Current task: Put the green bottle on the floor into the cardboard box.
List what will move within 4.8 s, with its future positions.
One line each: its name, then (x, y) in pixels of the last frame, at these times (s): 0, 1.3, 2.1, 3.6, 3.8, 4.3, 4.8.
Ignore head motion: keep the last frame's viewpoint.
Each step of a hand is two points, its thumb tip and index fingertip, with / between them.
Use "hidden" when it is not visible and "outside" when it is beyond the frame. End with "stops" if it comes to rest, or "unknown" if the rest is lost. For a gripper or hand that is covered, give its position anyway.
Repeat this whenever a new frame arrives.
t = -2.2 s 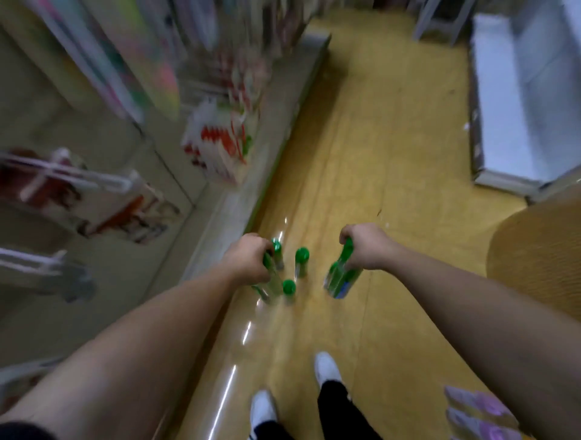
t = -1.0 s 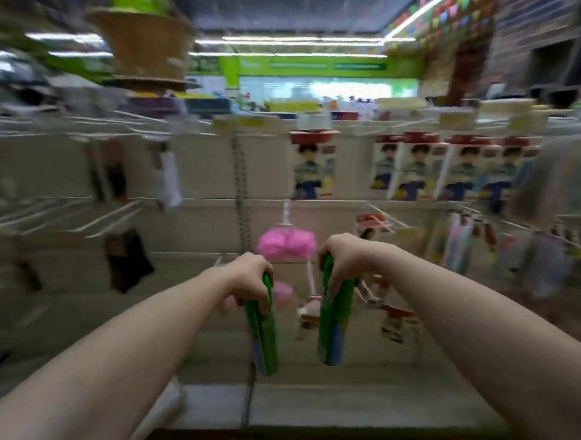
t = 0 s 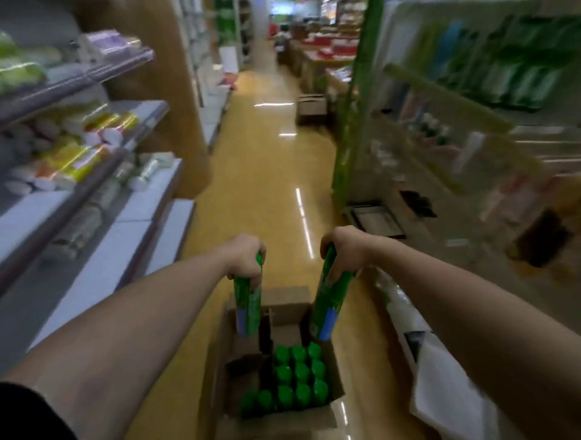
green spray bottle: (248, 298) (235, 389) (237, 405) hidden hidden hidden hidden
green spray bottle: (330, 298) (254, 369) (255, 381) hidden hidden hidden hidden
left hand: (258, 289)/(258, 267) (232, 395)/(235, 384) (235, 412)/(239, 398) (362, 139)/(358, 108) (423, 173)/(423, 143) outside unknown
right hand: (330, 280)/(325, 258) (260, 373)/(257, 363) (260, 388)/(260, 377) (372, 175)/(388, 149) (427, 203)/(453, 179) outside unknown

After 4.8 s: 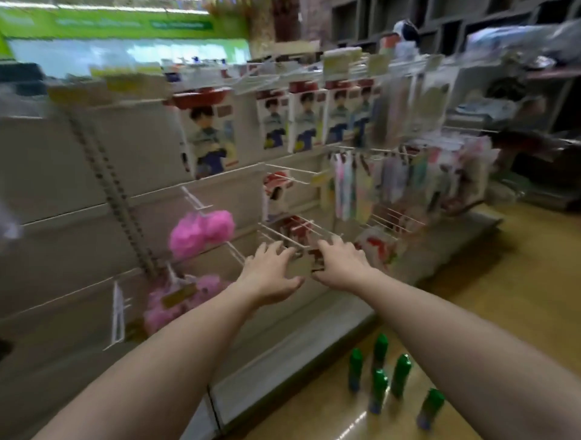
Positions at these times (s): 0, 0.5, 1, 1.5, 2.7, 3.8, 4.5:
green spray bottle: (378, 391) (378, 391) (378, 391) hidden (399, 326) (369, 218) (119, 369)
green spray bottle: (430, 408) (430, 408) (430, 408) (430, 408) (433, 346) (408, 216) (192, 313)
left hand: (304, 276)/(294, 248) (407, 258)/(404, 237) (410, 311)/(409, 300) (403, 360)/(399, 349) (401, 319)/(407, 315) (382, 192)/(375, 182) (112, 319)/(95, 303)
right hand: (309, 273)/(318, 248) (413, 273)/(428, 259) (427, 308)/(442, 303) (429, 370)/(438, 367) (438, 335)/(439, 326) (407, 198)/(403, 183) (175, 293)/(158, 274)

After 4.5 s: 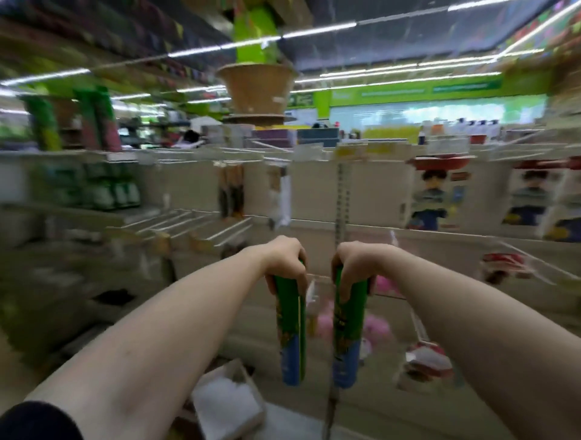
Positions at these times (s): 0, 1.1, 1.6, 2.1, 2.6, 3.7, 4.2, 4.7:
green spray bottle: (290, 328) outside outside outside outside outside outside outside
green spray bottle: (348, 328) outside outside outside outside outside outside outside
left hand: (303, 293)/(300, 278) outside outside outside outside outside outside outside
right hand: (344, 303)/(340, 283) outside outside outside outside outside outside outside

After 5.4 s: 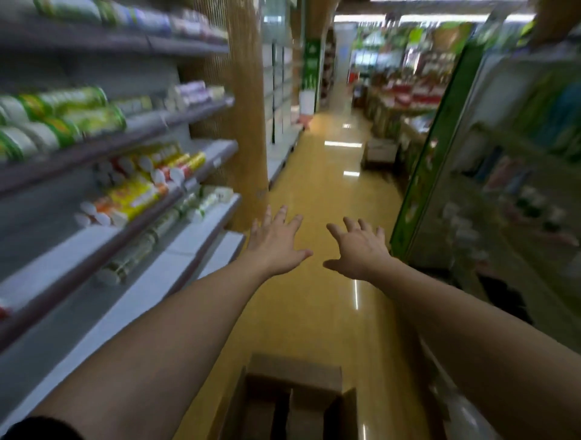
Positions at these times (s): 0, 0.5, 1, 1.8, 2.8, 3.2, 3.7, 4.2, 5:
left hand: (313, 247)/(299, 210) (401, 195)/(396, 141) outside unknown
right hand: (321, 261)/(329, 221) (405, 208)/(442, 153) unknown

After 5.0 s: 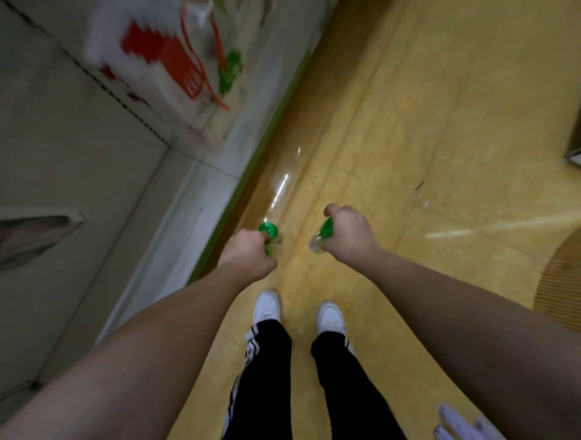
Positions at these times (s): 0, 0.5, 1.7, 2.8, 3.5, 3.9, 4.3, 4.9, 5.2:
green spray bottle: (271, 248) (257, 203) hidden hidden hidden hidden hidden outside outside
green spray bottle: (322, 234) (484, 158) hidden hidden hidden hidden hidden outside outside
left hand: (269, 258)/(268, 249) (288, 148)/(269, 108) unknown
right hand: (326, 242)/(327, 216) (529, 143)/outside unknown

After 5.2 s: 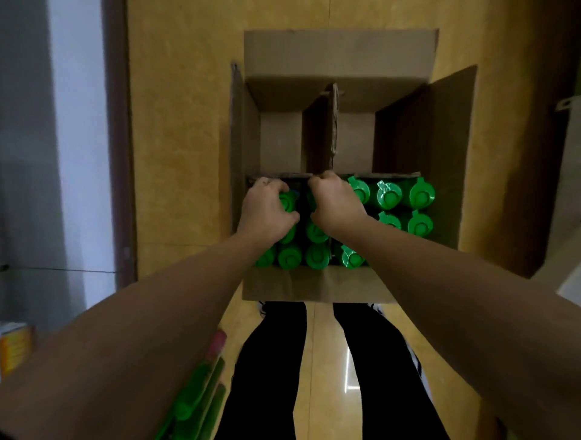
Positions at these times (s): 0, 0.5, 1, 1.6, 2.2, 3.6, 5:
green spray bottle: (312, 201) (310, 199) (327, 206) hidden hidden hidden hidden
left hand: (298, 212)/(286, 187) (303, 216)/(295, 188) (303, 163)/(276, 108) unknown
right hand: (320, 210)/(313, 192) (308, 213)/(310, 189) (331, 169)/(339, 114) unknown

